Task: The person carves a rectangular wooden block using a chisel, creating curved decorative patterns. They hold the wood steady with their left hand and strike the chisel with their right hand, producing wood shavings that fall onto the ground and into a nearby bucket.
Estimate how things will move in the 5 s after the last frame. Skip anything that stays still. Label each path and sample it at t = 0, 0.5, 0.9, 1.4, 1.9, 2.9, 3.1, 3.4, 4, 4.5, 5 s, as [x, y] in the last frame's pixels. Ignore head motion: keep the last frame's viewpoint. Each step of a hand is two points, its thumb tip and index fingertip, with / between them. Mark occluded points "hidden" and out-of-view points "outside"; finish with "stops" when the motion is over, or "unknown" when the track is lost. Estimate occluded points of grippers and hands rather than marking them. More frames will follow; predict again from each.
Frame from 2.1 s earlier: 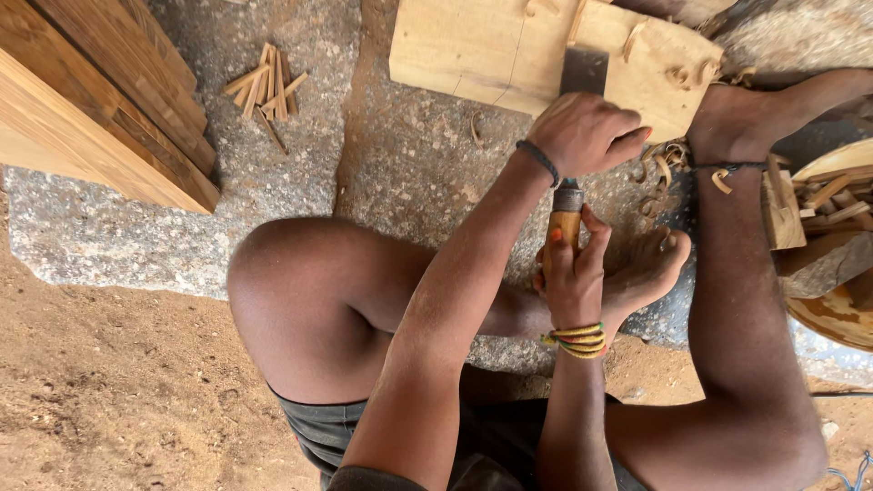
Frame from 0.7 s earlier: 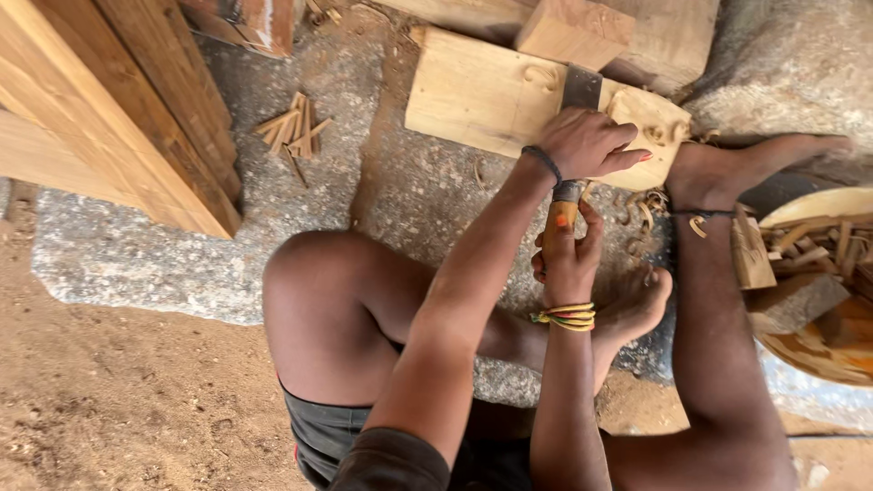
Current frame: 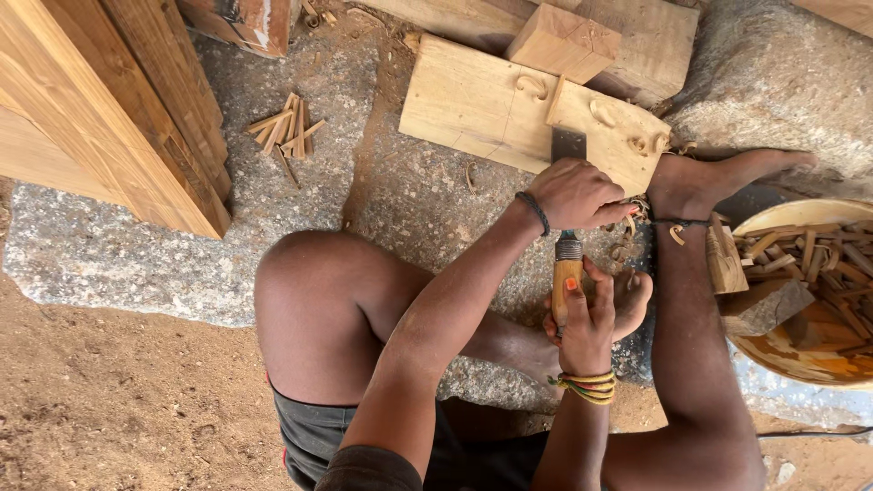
wide chisel with wooden handle: [567, 229] [561, 225] [558, 224] [550, 211] [552, 180] [566, 219] [563, 223] [567, 223] [559, 232] [555, 227] [547, 210]
left hand: [633, 211]/[601, 207] [625, 198]/[593, 199] [618, 196]/[593, 194] [612, 185]/[584, 183] [618, 158]/[581, 155] [544, 144]/[540, 103] [540, 140]/[534, 108] [539, 129]/[524, 104] [623, 239]/[612, 210] [620, 208]/[583, 205] [622, 197]/[586, 188]
right hand: [573, 282]/[579, 258] [564, 281]/[574, 257] [554, 275]/[565, 257] [545, 259]/[558, 242] [546, 224]/[558, 207] [555, 268]/[561, 260] [551, 273]/[554, 271] [554, 279]/[566, 265] [559, 286]/[571, 252] [561, 277]/[570, 246] [549, 256]/[564, 230]

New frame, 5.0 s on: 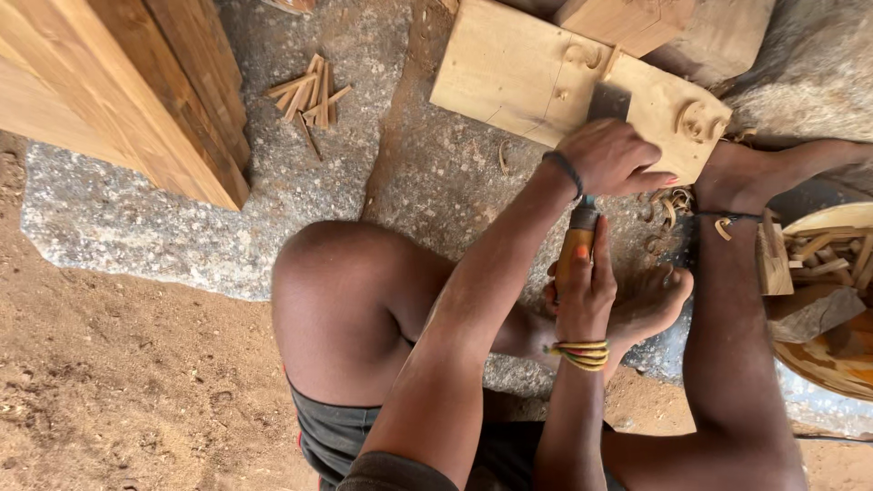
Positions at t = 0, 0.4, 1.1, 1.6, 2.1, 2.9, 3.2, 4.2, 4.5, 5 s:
wide chisel with wooden handle: [588, 196] [592, 165] [620, 199] [608, 219] [604, 217] [594, 211] [592, 206] [591, 155] [625, 185] [618, 214]
left hand: [673, 187]/[631, 174] [678, 158]/[640, 141] [702, 196]/[671, 181] [682, 211]/[644, 206] [677, 201]/[646, 192] [670, 201]/[630, 187] [667, 185]/[626, 182] [661, 132]/[640, 121] [616, 107]/[611, 73] [593, 113]/[585, 88]
right hand: [588, 248]/[605, 219] [588, 214]/[607, 188] [617, 258]/[630, 221] [614, 281]/[624, 245] [604, 276]/[619, 239] [586, 266]/[607, 231] [584, 256]/[605, 224] [590, 202]/[607, 171] [613, 244]/[626, 216] [603, 275]/[602, 259]

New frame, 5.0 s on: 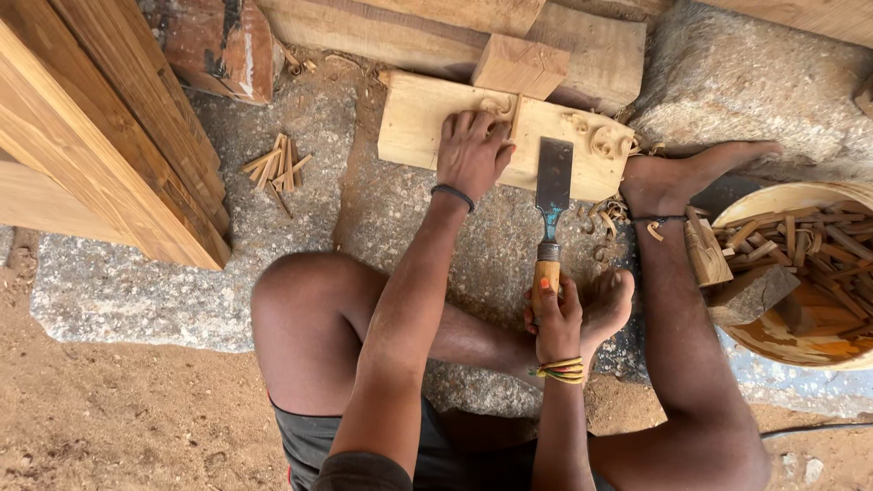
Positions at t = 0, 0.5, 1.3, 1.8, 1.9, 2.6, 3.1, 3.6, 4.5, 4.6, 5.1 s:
wide chisel with wooden handle: [550, 228] [551, 231] [531, 230] [525, 222] [522, 219] [522, 180] [539, 213] [537, 230] [532, 225] [530, 227] [526, 217]
left hand: [512, 149]/[501, 130] [545, 161]/[526, 100] [582, 213]/[554, 211] [578, 204]/[550, 200] [575, 199]/[550, 197] [581, 156]/[551, 152] [602, 206]/[575, 203] [597, 217]/[572, 213] [590, 200]/[567, 201] [587, 197]/[568, 200] [583, 192]/[558, 197]
right hand: [546, 282]/[547, 270] [556, 286]/[567, 261] [544, 283]/[549, 255] [528, 270]/[542, 244] [523, 265]/[537, 239] [511, 225]/[535, 200] [539, 261]/[551, 235] [542, 279]/[551, 253] [541, 277]/[549, 249] [537, 276]/[544, 247] [524, 270]/[540, 241]

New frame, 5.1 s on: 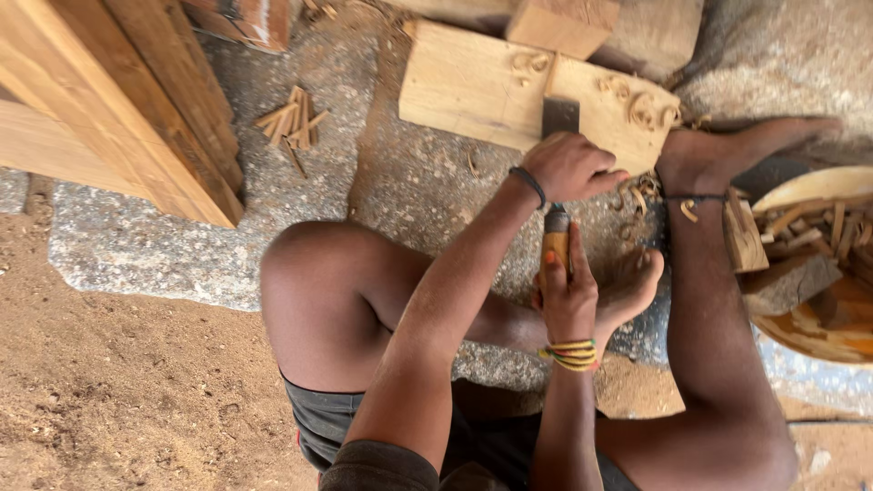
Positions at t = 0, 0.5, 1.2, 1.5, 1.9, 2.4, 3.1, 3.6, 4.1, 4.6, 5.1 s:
wide chisel with wooden handle: [558, 199] [552, 186] [549, 165] [559, 158] [575, 196] [578, 211] [589, 213] [558, 218] [554, 214] [552, 196] [545, 165]
left hand: [625, 176]/[595, 178] [621, 163]/[588, 164] [622, 157]/[599, 144] [563, 116]/[559, 105] [543, 121]/[541, 95] [546, 128]/[544, 94] [559, 113]/[544, 56] [620, 209]/[597, 195] [612, 188]/[584, 188] [611, 168]/[587, 168] [608, 140]/[585, 137]
right hand: [553, 257]/[572, 227] [547, 235]/[568, 207] [542, 211]/[561, 184] [556, 216]/[567, 190] [566, 255]/[585, 230] [570, 267]/[582, 247] [586, 275]/[602, 252] [565, 277]/[575, 247] [557, 271]/[569, 242] [546, 249]/[566, 220] [536, 214]/[561, 184]

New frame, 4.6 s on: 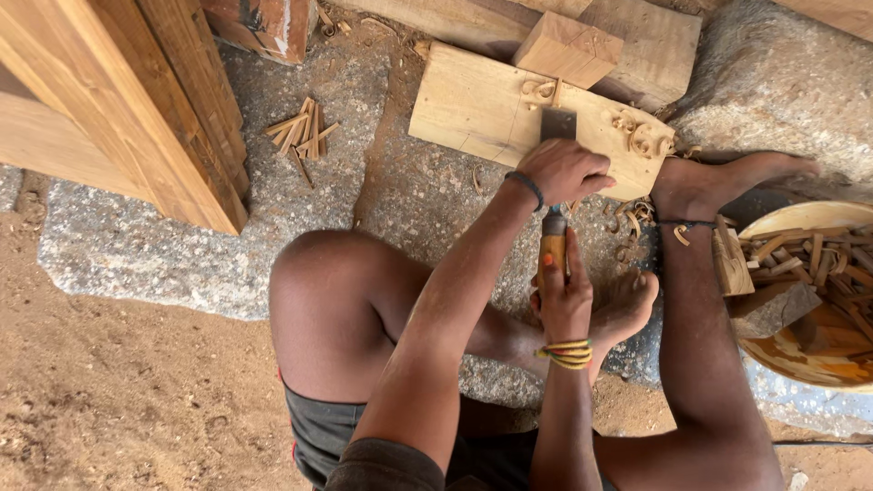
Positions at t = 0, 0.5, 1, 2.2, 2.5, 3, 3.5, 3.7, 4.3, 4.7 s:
wide chisel with wooden handle: [555, 207] [549, 177] [591, 174] [576, 224] [574, 219] [571, 218] [561, 222] [567, 218] [555, 207] [560, 218]
left hand: [612, 182]/[588, 182] [610, 155]/[586, 151] [593, 152]/[591, 130] [310, 27]/[293, 25] [274, 95]/[270, 111] [329, 92]/[314, 102] [669, 213]/[657, 201] [765, 246]/[755, 234] [784, 225]/[789, 210] [684, 183]/[683, 169]
right hand: [550, 259]/[569, 231] [540, 225]/[564, 196] [582, 234]/[590, 210] [568, 274]/[575, 255] [562, 271]/[574, 255] [553, 271]/[567, 253] [548, 275]/[563, 255] [544, 275]/[558, 254] [544, 280]/[553, 260] [545, 268]/[556, 251]

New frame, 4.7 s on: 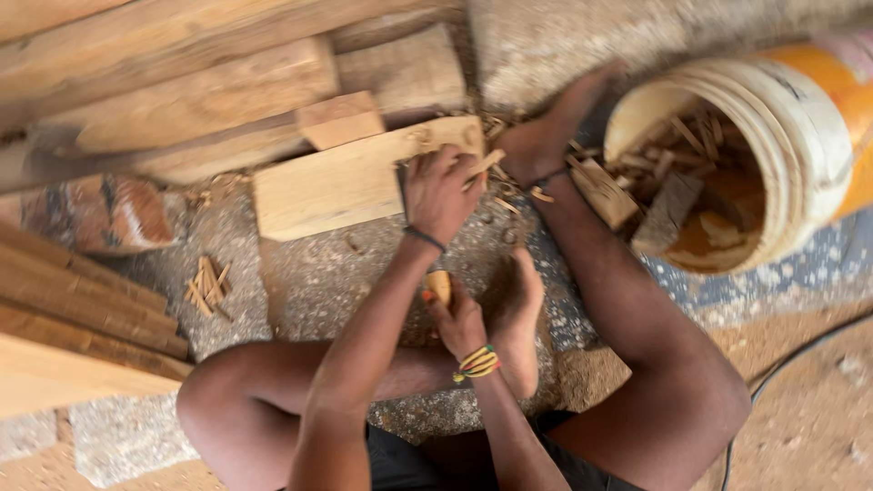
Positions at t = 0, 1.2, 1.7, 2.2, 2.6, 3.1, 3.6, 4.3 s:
wide chisel with wooden handle: [428, 248] [426, 243] [425, 249] [433, 254] [423, 255] [417, 254] stops
thin wooden peg: [483, 164] [363, 158] [347, 157] [299, 166] stops
left hand: [482, 177]/[475, 166] [374, 190]/[348, 162] [373, 179]/[349, 144] [473, 259]/[472, 231] [469, 237]/[448, 237] [461, 232]/[447, 232] [460, 233]/[449, 229] [452, 228]/[438, 228]
right hand: [433, 297]/[445, 276] [424, 294]/[431, 290] [432, 308]/[448, 274] [432, 310]/[435, 273] [429, 299]/[434, 277] [421, 301]/[429, 269] stops

